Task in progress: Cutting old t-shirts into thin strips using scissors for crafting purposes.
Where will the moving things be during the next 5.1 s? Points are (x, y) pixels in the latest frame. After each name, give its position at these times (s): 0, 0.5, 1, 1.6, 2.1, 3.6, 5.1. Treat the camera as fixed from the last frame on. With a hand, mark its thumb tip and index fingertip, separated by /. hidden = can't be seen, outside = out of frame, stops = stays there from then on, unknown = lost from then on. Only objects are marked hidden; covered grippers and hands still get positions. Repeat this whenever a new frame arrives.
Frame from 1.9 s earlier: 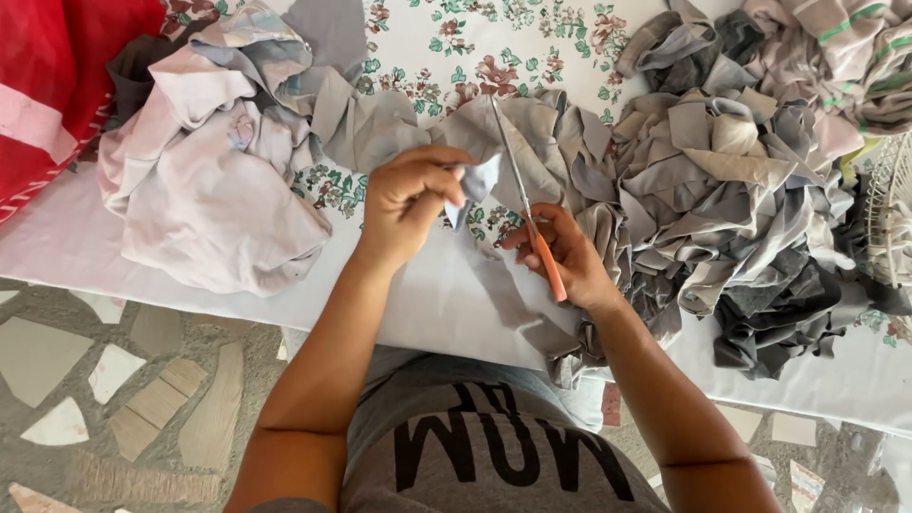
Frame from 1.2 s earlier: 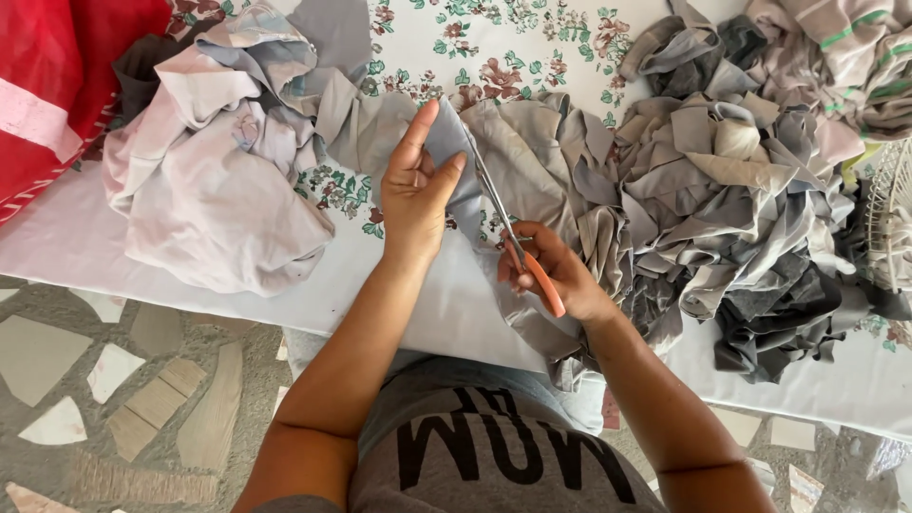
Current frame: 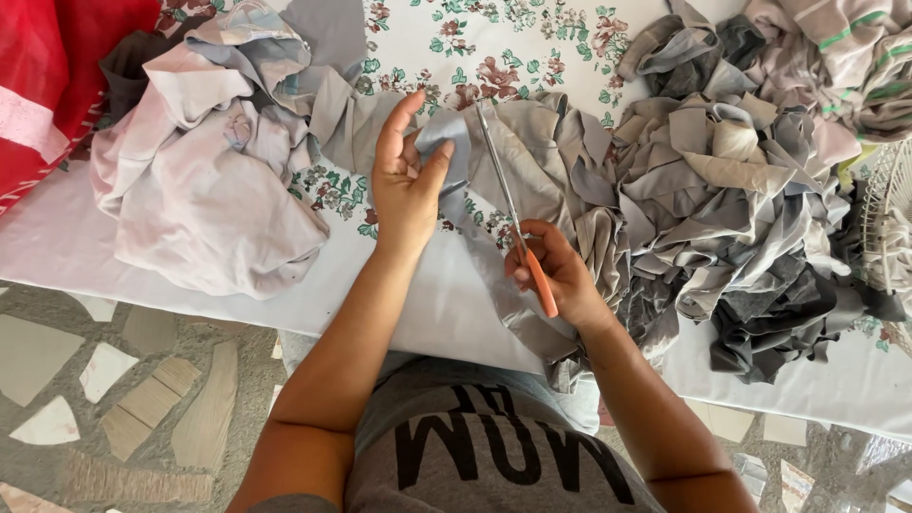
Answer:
left hand: (450, 153)/(417, 99) (442, 136)/(418, 81) (444, 139)/(422, 88) (463, 149)/(422, 84) (477, 148)/(433, 81) (488, 157)/(475, 101) (491, 160)/(469, 86)

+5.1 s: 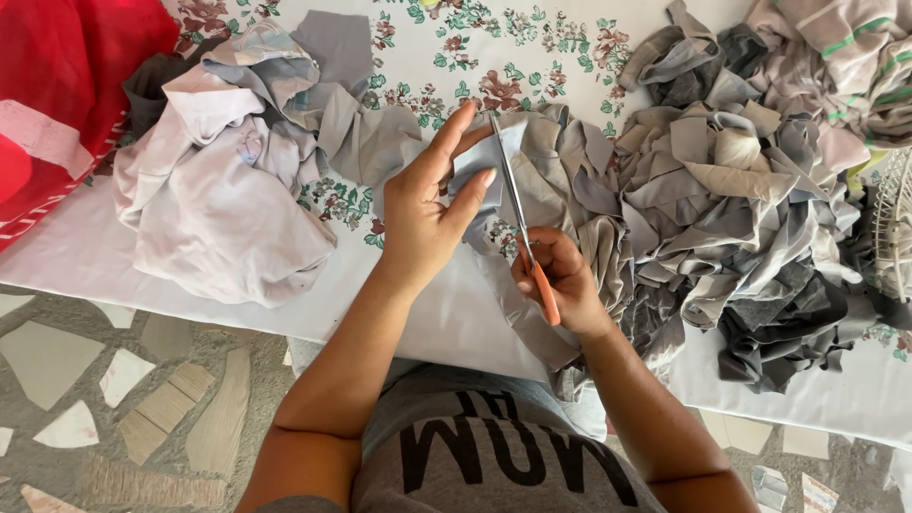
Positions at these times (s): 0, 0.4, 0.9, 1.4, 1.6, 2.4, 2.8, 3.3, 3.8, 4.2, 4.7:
orange-handled scissors: (526, 241) (517, 232) (507, 229) (785, 161) (767, 183) (666, 104) (609, 172) (573, 224) (589, 264) (586, 286) (569, 291)
narrow blue-grey fabric strip: (479, 231) (462, 231) (421, 215) (608, 133) (797, 71) hidden hidden hidden hidden hidden hidden
grey t-shirt fabric piece: (533, 157) (533, 157) (533, 157) (533, 157) (533, 157) (462, 86) (463, 114) (485, 135) (497, 128) (508, 107) (528, 114)
left hand: (491, 172)/(467, 102) (448, 170)/(425, 112) (279, 120)/(234, 87) (598, 82)/(620, 62) (684, 34)/(688, 15) (461, 145)/(461, 135) (456, 86)/(431, 44) (491, 166)/(460, 102) (531, 193)/(519, 142) (496, 160)/(486, 120) (513, 227)/(510, 221)
right hand: (518, 282)/(520, 235) (510, 266)/(512, 222) (488, 270)/(503, 214) (710, 167)/(779, 138) (686, 197)/(756, 166) (635, 139)/(677, 106) (600, 194)/(610, 162) (562, 258)/(570, 215) (602, 279)/(587, 264) (597, 320)/(584, 308) (588, 325)/(569, 301)

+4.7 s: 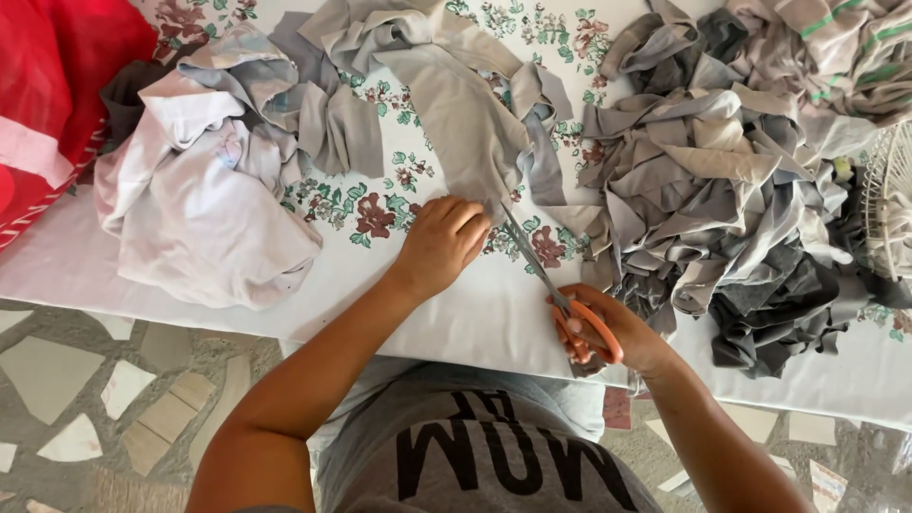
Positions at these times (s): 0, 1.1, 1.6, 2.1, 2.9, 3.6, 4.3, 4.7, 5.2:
orange-handled scissors: (553, 289) (533, 271) (528, 263) (522, 253) (529, 244) (544, 266) (552, 267) (551, 256) (543, 243)
grey t-shirt fabric piece: (459, 121) (446, 121) (443, 117) (441, 117) (440, 119) (430, 139) (432, 142) (428, 139) (420, 135)
left hand: (491, 228)/(488, 222) (499, 262)/(498, 226) (500, 269)/(499, 229) (500, 270)/(498, 230) (512, 302)/(522, 241) (537, 327)/(547, 268) (541, 331)/(546, 259) (544, 336)/(549, 262) (546, 342)/(550, 268)
right hand: (572, 323)/(554, 299) (534, 296)/(534, 276) (531, 288)/(533, 271) (521, 278)/(523, 264) (535, 259)/(535, 237) (557, 297)/(555, 268) (561, 301)/(562, 270) (559, 285)/(562, 253) (551, 269)/(553, 239)

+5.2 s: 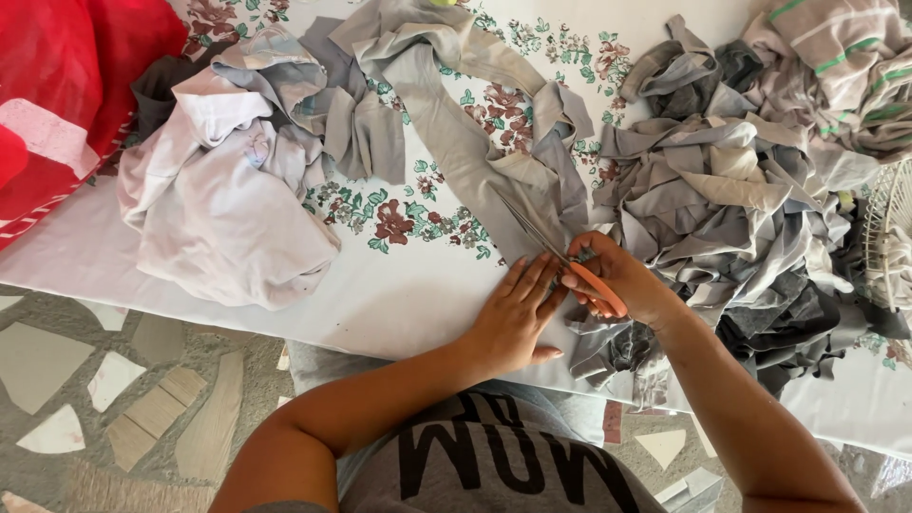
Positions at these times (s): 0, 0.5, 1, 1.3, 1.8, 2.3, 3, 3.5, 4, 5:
orange-handled scissors: (560, 256) (553, 242) (574, 259) (567, 253) (551, 238) (549, 228) (541, 213) (554, 225) (547, 218) (552, 226)
grey t-shirt fabric piece: (459, 145) (451, 144) (459, 141) (455, 139) (451, 138) (452, 130) (437, 107) (443, 103) stops
left hand: (557, 355)/(566, 282) (549, 315)/(546, 247) (577, 336)/(573, 259) (572, 334)/(569, 264) (575, 336)/(566, 267) (575, 337)/(567, 269) (551, 302)/(548, 233) (578, 337)/(573, 266) (582, 339)/(574, 267) (559, 319)/(560, 253)
right hand: (567, 283)/(570, 254) (562, 266)/(564, 241) (584, 288)/(585, 261) (574, 276)/(576, 250) (559, 259)/(565, 239) (550, 241)/(558, 226) (552, 232)/(554, 219) (566, 245)/(566, 229) (554, 236)/(558, 219) (560, 246)/(562, 229)

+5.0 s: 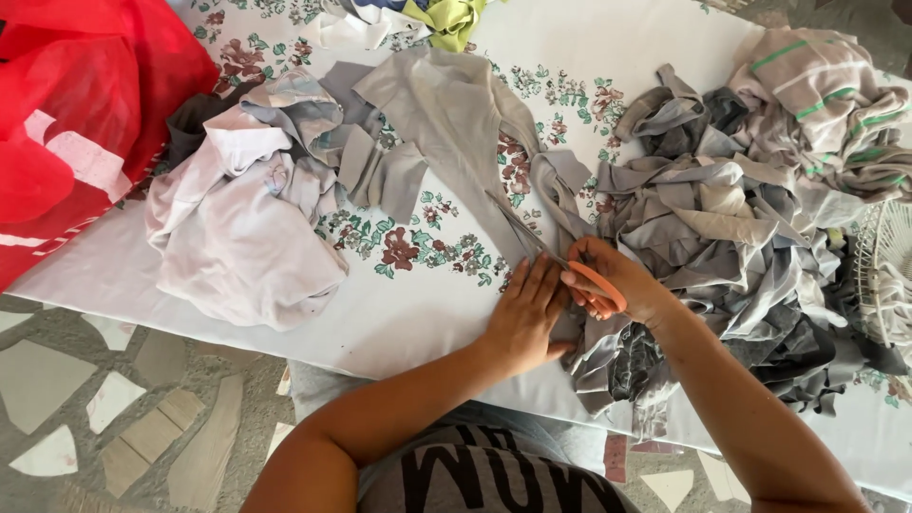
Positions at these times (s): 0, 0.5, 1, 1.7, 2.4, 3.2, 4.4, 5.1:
orange-handled scissors: (559, 259) (559, 260) (553, 265) (552, 255) (560, 265) (548, 258) (541, 251) (557, 258)
grey t-shirt fabric piece: (456, 140) (458, 136) (462, 143) (464, 140) (473, 137) (461, 138) (461, 145) (479, 157)
left hand: (565, 350)/(566, 285) (560, 342)/(561, 283) (555, 328)/(545, 260) (556, 342)/(552, 274) (477, 205)/(443, 148) (538, 330)/(539, 261) (545, 353)/(551, 282) (560, 332)/(553, 260)
right hand: (566, 279)/(568, 262) (570, 279)/(572, 265) (563, 290)/(564, 270) (562, 275)/(567, 255) (565, 282)/(561, 258) (556, 282)/(557, 254) (548, 274)/(551, 250) (572, 284)/(568, 256)

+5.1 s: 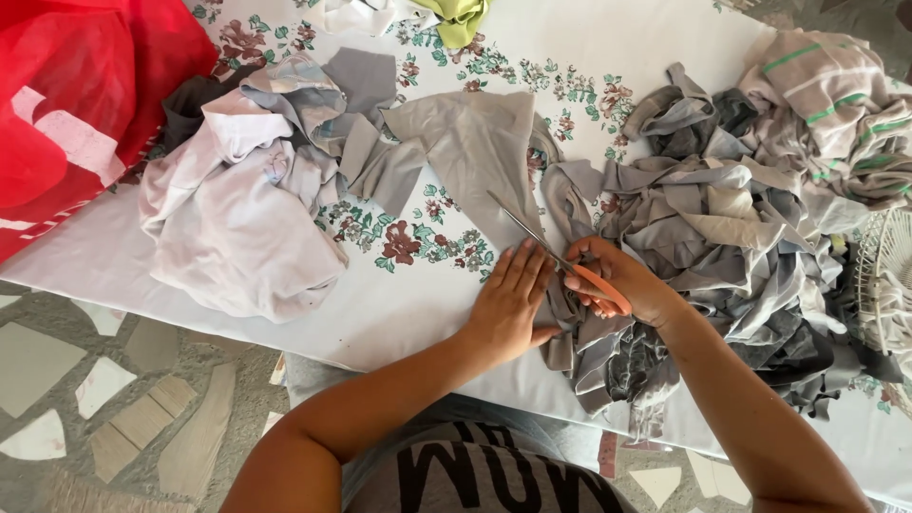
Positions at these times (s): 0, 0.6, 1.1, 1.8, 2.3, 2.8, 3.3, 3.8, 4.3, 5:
orange-handled scissors: (557, 258) (556, 254) (550, 249) (546, 233) (573, 256) (559, 247) (545, 234) (535, 221) (526, 212) (509, 199)
grey t-shirt fabric piece: (482, 154) (482, 162) (486, 168) (487, 167) (509, 186) (512, 186) (504, 189) (499, 186) (494, 190) (487, 186)
left hand: (557, 333)/(553, 260) (561, 346)/(559, 270) (564, 355)/(563, 280) (549, 290)/(535, 228) (576, 310)/(563, 247) (581, 311)/(568, 249) (578, 314)/(563, 259) (572, 323)/(563, 263) (566, 320)/(558, 256) (572, 320)/(554, 264)
right hand: (571, 285)/(568, 257) (567, 279)/(566, 253) (562, 276)/(560, 249) (557, 254)/(556, 233) (584, 277)/(581, 254) (570, 271)/(570, 248) (550, 254)/(553, 238) (537, 235)/(545, 224) (534, 225)/(537, 218) (512, 215)/(521, 197)

